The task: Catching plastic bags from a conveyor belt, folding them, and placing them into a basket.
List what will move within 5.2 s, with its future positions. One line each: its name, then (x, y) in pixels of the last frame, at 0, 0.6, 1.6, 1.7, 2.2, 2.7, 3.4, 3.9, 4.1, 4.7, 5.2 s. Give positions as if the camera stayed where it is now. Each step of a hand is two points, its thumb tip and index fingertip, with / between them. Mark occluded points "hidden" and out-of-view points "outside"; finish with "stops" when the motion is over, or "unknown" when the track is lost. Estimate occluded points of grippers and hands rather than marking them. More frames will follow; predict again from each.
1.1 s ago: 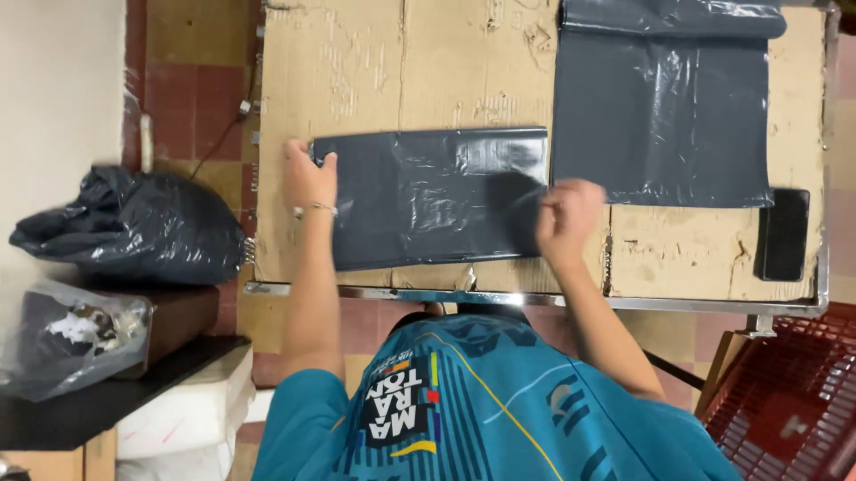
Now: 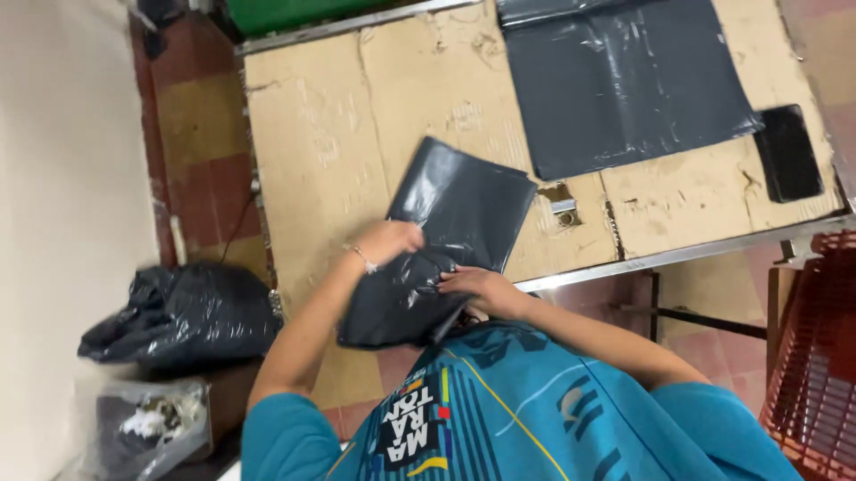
black plastic bag: (439, 243) (433, 211) (404, 213) stops
black plastic bag: (626, 73) (626, 73) outside outside outside (739, 70) (596, 82) (580, 95) (590, 87) (633, 111) (609, 143)
left hand: (421, 238)/(425, 246) (374, 205)/(363, 211) (611, 174)/(595, 135) (610, 174)/(594, 135) (615, 178)/(593, 132) (675, 241)/(669, 243) (478, 16)/(499, 25) (499, 76)/(486, 71) (555, 73)/(542, 42) (519, 48)/(562, 54) (510, 118)/(495, 107)
right hand: (457, 302)/(441, 283) (548, 217)/(536, 214) (694, 89)/(734, 75) (693, 88)/(735, 76) (738, 41)/outside outside outside outside outside (731, 11)/outside (742, 157)/(724, 140)

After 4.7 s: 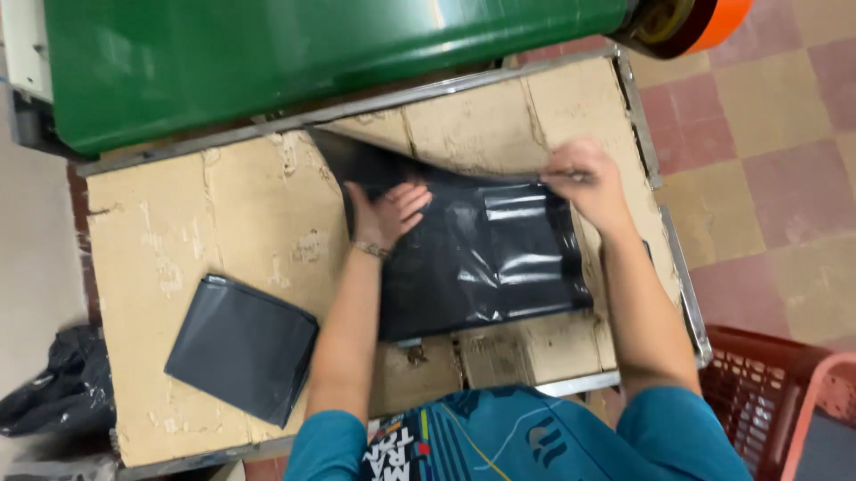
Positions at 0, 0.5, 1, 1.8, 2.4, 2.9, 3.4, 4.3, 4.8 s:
black plastic bag: (242, 349) (242, 349) (242, 349) (242, 349) (242, 349) (242, 349) (265, 336) (267, 397) (651, 459)
black plastic bag: (475, 247) (464, 268) (467, 278) (469, 264) (510, 290) (524, 305) (234, 347) (254, 387) outside
left hand: (358, 180)/(409, 181) (370, 234)/(355, 222) (453, 282)/(432, 239) (419, 345)/(414, 341) (450, 273)/(439, 279) (486, 296)/(471, 278) (175, 351)/(151, 352) (243, 377)/(242, 349) outside
right hand: (539, 177)/(545, 164) (577, 302)/(559, 284) (461, 270)/(476, 226) (438, 354)/(435, 319) (545, 329)/(533, 341) (535, 334)/(542, 330) (303, 363)/(303, 352) (279, 401)/(309, 325) outside

